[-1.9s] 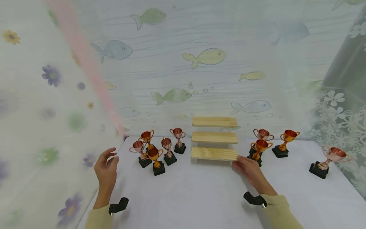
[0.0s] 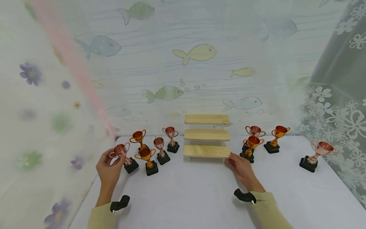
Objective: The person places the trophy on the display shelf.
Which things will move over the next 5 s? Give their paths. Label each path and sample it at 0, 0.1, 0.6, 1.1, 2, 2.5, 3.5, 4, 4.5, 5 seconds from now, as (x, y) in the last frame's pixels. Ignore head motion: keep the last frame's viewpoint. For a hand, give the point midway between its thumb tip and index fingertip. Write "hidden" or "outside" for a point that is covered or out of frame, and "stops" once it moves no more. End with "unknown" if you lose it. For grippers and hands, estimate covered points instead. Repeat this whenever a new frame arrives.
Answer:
rose-gold trophy with black base: (125, 158) (123, 158) (109, 151) (115, 131) (190, 113) (210, 106) (224, 107) stops
left hand: (119, 152) (116, 152) (100, 145) (105, 124) (188, 104) (209, 97) (223, 99) (212, 94) (175, 119) (136, 155)

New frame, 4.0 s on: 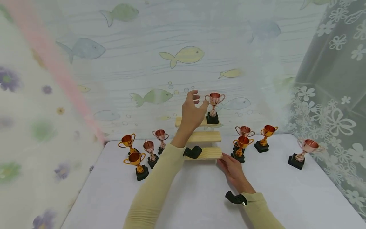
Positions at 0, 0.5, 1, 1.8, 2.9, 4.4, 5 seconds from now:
gold trophy with black base: (138, 166) (138, 166) (138, 166) (138, 166) (140, 166) (198, 128) (197, 109)
left hand: (201, 95) (164, 121) (125, 158) (132, 160) (136, 159) (197, 121) (197, 100)

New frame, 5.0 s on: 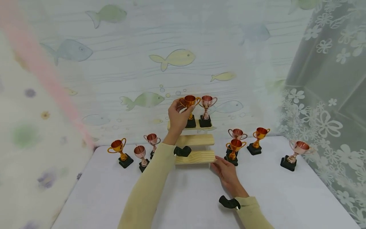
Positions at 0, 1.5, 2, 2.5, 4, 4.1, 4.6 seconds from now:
gold trophy with black base: (121, 153) (121, 153) (121, 153) (121, 153) (119, 153) (118, 152) (114, 142)
left hand: (189, 103) (155, 117) (109, 129) (112, 137) (115, 143) (115, 143) (108, 131)

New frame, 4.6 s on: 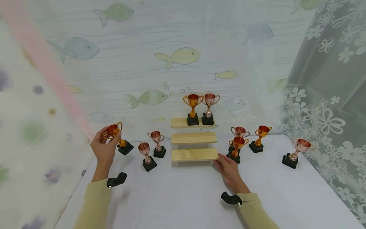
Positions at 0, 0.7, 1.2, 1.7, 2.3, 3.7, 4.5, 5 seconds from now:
gold trophy with black base: (119, 139) (138, 120) (161, 114) (172, 114) (174, 113) (178, 112) stops
left hand: (113, 129) (133, 109) (158, 104) (169, 104) (172, 102) (172, 102) (131, 135) (141, 144)

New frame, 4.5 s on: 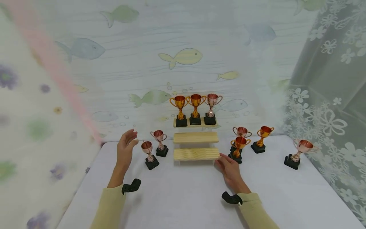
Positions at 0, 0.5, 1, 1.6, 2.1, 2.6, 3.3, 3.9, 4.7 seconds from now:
rose-gold trophy with black base: (149, 155) (149, 155) (150, 156) (149, 158) (151, 155) (162, 140) (178, 126) stops
left hand: (135, 134) (144, 143) (145, 146) (147, 150) (148, 146) (160, 130) (176, 116) stops

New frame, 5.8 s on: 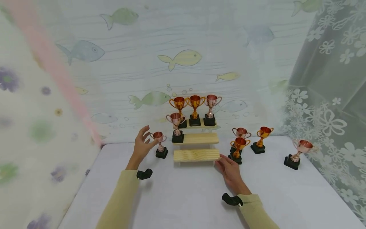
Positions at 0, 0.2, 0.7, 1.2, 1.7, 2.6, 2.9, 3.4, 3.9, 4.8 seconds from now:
rose-gold trophy with black base: (160, 145) (160, 145) (160, 145) (164, 147) (175, 148) (179, 145) stops
left hand: (152, 132) (155, 134) (158, 138) (161, 139) (173, 140) (178, 137) (178, 136) (179, 136) (164, 140) (172, 159)
right hand: (218, 156) (218, 156) (218, 156) (218, 156) (218, 156) (218, 155) (218, 155) (218, 155) (218, 155) (226, 169)

